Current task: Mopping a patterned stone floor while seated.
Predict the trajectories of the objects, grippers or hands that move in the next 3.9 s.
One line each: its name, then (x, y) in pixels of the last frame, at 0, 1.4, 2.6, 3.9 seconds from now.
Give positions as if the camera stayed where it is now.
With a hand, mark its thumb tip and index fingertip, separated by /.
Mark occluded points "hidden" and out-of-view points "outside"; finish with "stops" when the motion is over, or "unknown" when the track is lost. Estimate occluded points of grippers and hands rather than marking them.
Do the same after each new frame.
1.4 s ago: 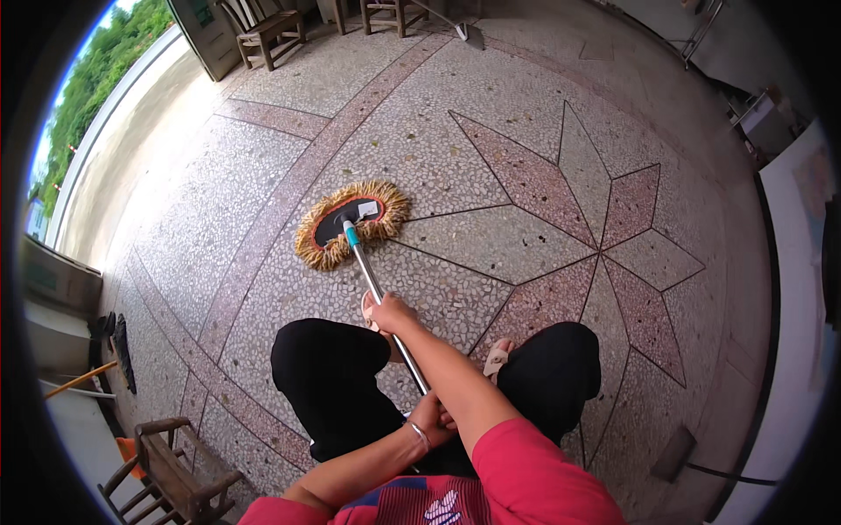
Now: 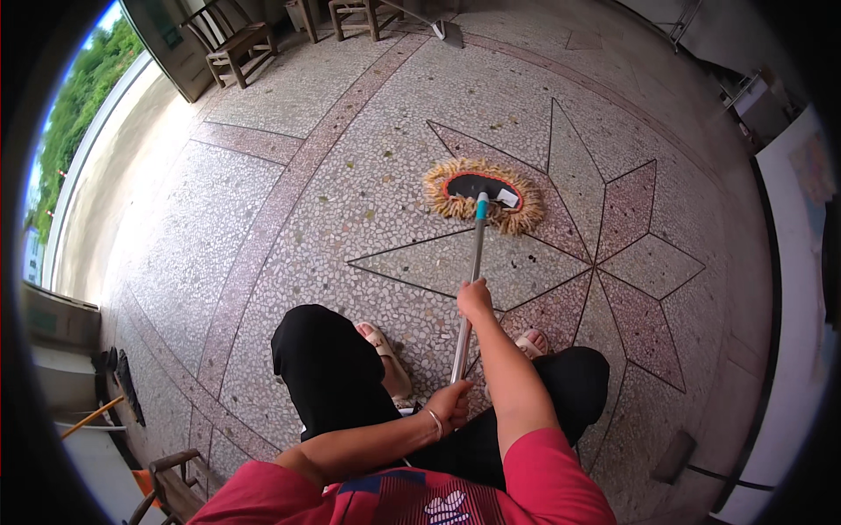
yellow fringed mop with metal handle: (482, 206) (618, 287) (528, 177) (439, 152)
left hand: (470, 382)/(460, 394) (534, 385)/(527, 391) (528, 335)/(520, 341) (520, 302)/(534, 308)
right hand: (465, 281)/(473, 287) (571, 323)/(566, 329) (510, 244)/(517, 254) (448, 225)/(458, 229)

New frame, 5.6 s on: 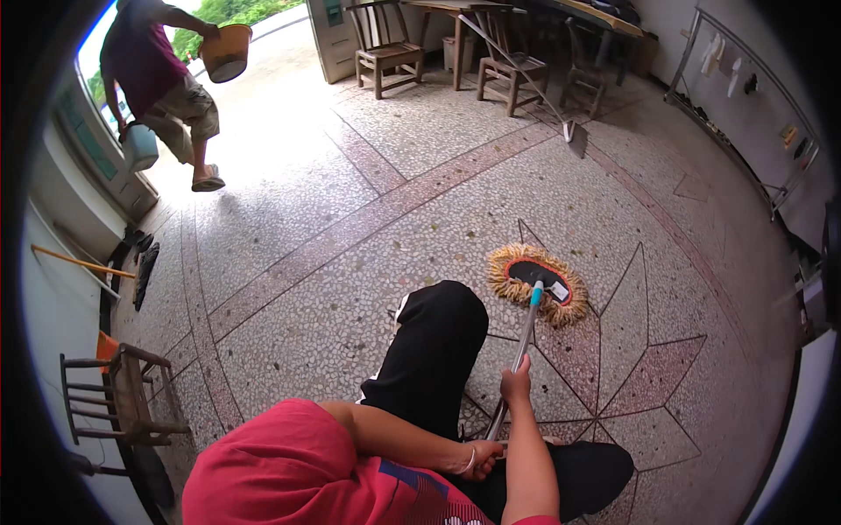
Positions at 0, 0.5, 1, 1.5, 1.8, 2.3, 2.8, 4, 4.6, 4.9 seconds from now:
yellow fringed mop with metal handle: (537, 293) (537, 296) (530, 279) (485, 237) (596, 284) (642, 360) (540, 232) (635, 333) (549, 228) (560, 224)
left hand: (504, 451)/(495, 454) (499, 458)/(489, 464) (497, 440)/(490, 448) (518, 393)/(515, 395) (543, 403)/(533, 405) (554, 412)/(543, 419) (543, 384)/(536, 384) (544, 403)/(538, 406) (553, 374)/(546, 374) (567, 368)/(566, 366)
right hand: (506, 371)/(528, 355) (508, 375)/(528, 360) (503, 355)/(522, 339) (489, 312)/(499, 297) (566, 340)/(581, 333) (595, 388)/(610, 391) (519, 309)/(531, 293) (583, 366)/(599, 369) (529, 303)/(545, 287) (545, 293)/(554, 281)

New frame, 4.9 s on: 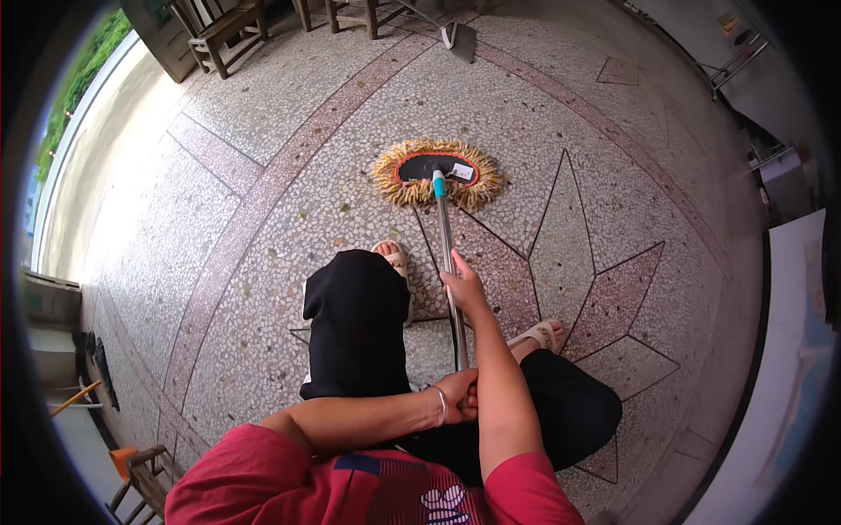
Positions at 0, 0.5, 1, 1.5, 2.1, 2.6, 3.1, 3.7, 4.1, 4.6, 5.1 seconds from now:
yellow fringed mop with metal handle: (439, 184) (615, 277) (569, 197) (448, 159) (637, 295) (620, 257) (499, 161) (647, 250) (658, 263) (560, 152) (611, 174)
left hand: (483, 375)/(479, 381) (533, 365)/(523, 367) (525, 345)/(516, 349) (504, 339)/(502, 345) (552, 363)/(544, 364) (542, 353)/(534, 355) (534, 337)/(532, 344) (590, 349)/(583, 349) (592, 324)/(585, 324) (589, 312)/(586, 313) (608, 306)/(605, 306)
right hand: (442, 274)/(453, 250) (568, 308)/(584, 307) (530, 262)/(546, 249) (445, 247)/(450, 221) (585, 316)/(597, 318) (572, 289)/(584, 289) (483, 238)/(491, 221) (611, 291)/(616, 292) (617, 289)/(624, 292) (543, 221)/(548, 208) (586, 228)/(590, 222)

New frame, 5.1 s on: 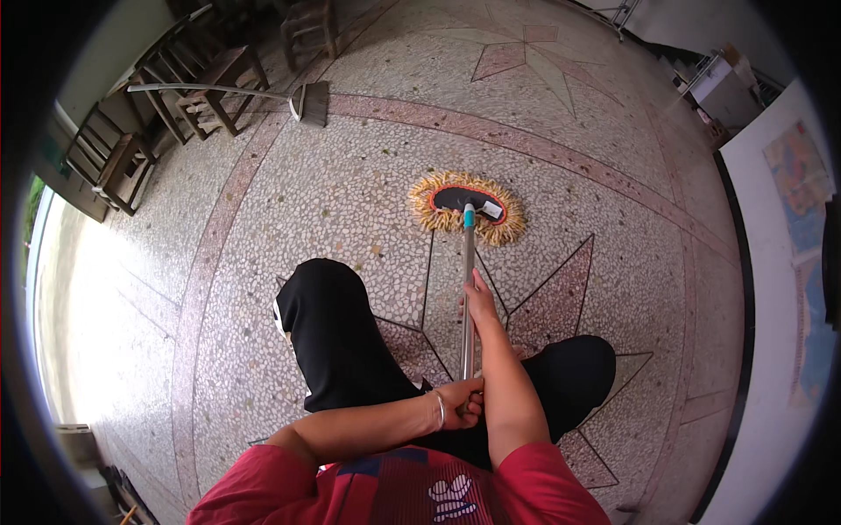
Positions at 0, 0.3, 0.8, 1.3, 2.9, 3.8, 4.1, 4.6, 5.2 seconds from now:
yellow fringed mop with metal handle: (469, 217) (567, 274) (522, 239) (362, 202) (348, 196) (595, 256) (564, 204) (423, 157) (577, 203)
left hand: (488, 386)/(480, 389) (491, 387)/(483, 388) (463, 392)/(452, 396) (448, 365)/(441, 372) (446, 345)/(444, 350) (508, 337)/(497, 337) (502, 317)/(494, 321) (490, 310)/(485, 314) (522, 309)/(514, 311)
right hand: (464, 284)/(473, 270) (527, 312)/(540, 308) (486, 300)/(502, 288) (383, 277)/(389, 258) (369, 271)/(371, 248) (548, 292)/(559, 290) (525, 252)/(538, 249) (425, 232)/(429, 217) (543, 251)/(553, 250)

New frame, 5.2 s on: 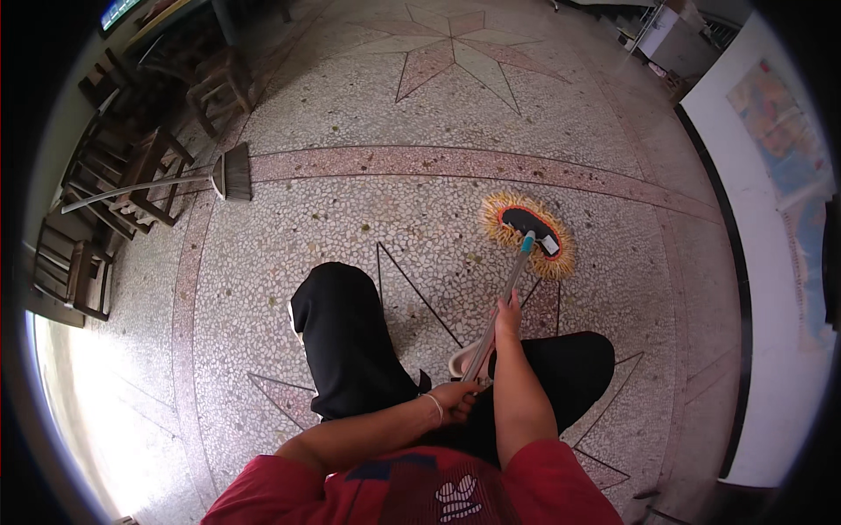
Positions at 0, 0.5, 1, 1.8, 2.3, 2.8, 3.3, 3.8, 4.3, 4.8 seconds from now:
yellow fringed mop with metal handle: (528, 241) (544, 248) (411, 199) (564, 223) (416, 172) (383, 170) (536, 191) (426, 147) (370, 145) (531, 160)
left hand: (480, 386)/(472, 389) (462, 374)/(452, 377) (451, 375)/(444, 380) (492, 328)/(482, 336) (462, 331)/(455, 338) (464, 312)/(473, 316) (493, 298)/(487, 301) (462, 287)/(455, 293) (464, 268)/(464, 267) (490, 242)/(486, 247)
right hand: (501, 297)/(513, 288) (500, 297)/(517, 293) (404, 279)/(415, 257) (526, 266)/(539, 266) (419, 247)/(427, 230) (401, 238)/(409, 223) (514, 236)/(527, 233) (427, 212)/(437, 199) (392, 208)/(395, 196) (516, 201)/(529, 204)

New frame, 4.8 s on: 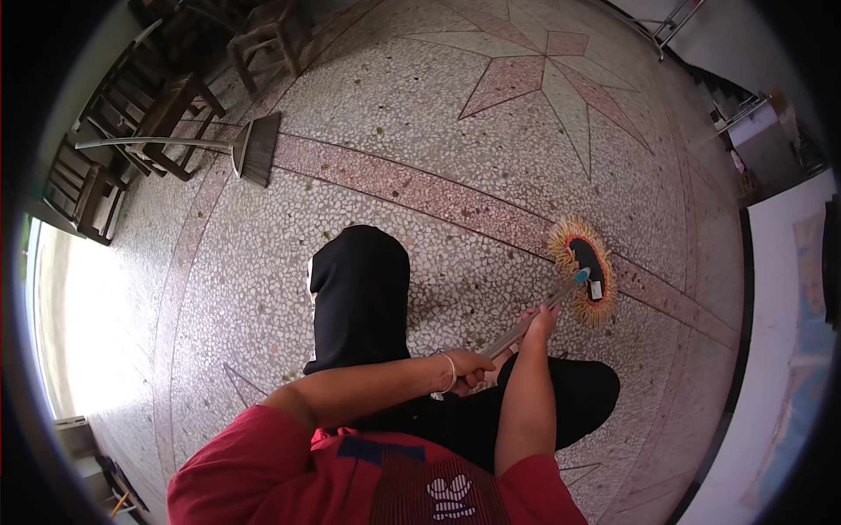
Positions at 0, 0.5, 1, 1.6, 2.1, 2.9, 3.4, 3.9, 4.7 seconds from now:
yellow fringed mop with metal handle: (581, 276) (509, 209) (364, 190) (543, 232) (512, 219) (456, 192) (535, 234) (400, 175) (580, 218)
left hand: (493, 366)/(487, 369) (462, 368)/(452, 374) (446, 369)/(445, 375) (478, 351)/(476, 344) (465, 347)/(465, 349) (502, 382)/(483, 378) (505, 350)/(481, 358) (419, 342)/(414, 353) (563, 342)/(543, 341)
right hand: (545, 304)/(557, 307) (483, 269)/(500, 260) (382, 266)/(391, 243) (519, 282)/(526, 280) (469, 267)/(481, 264) (460, 263)/(467, 265) (511, 265)/(514, 271) (397, 248)/(404, 246) (552, 258)/(556, 264)

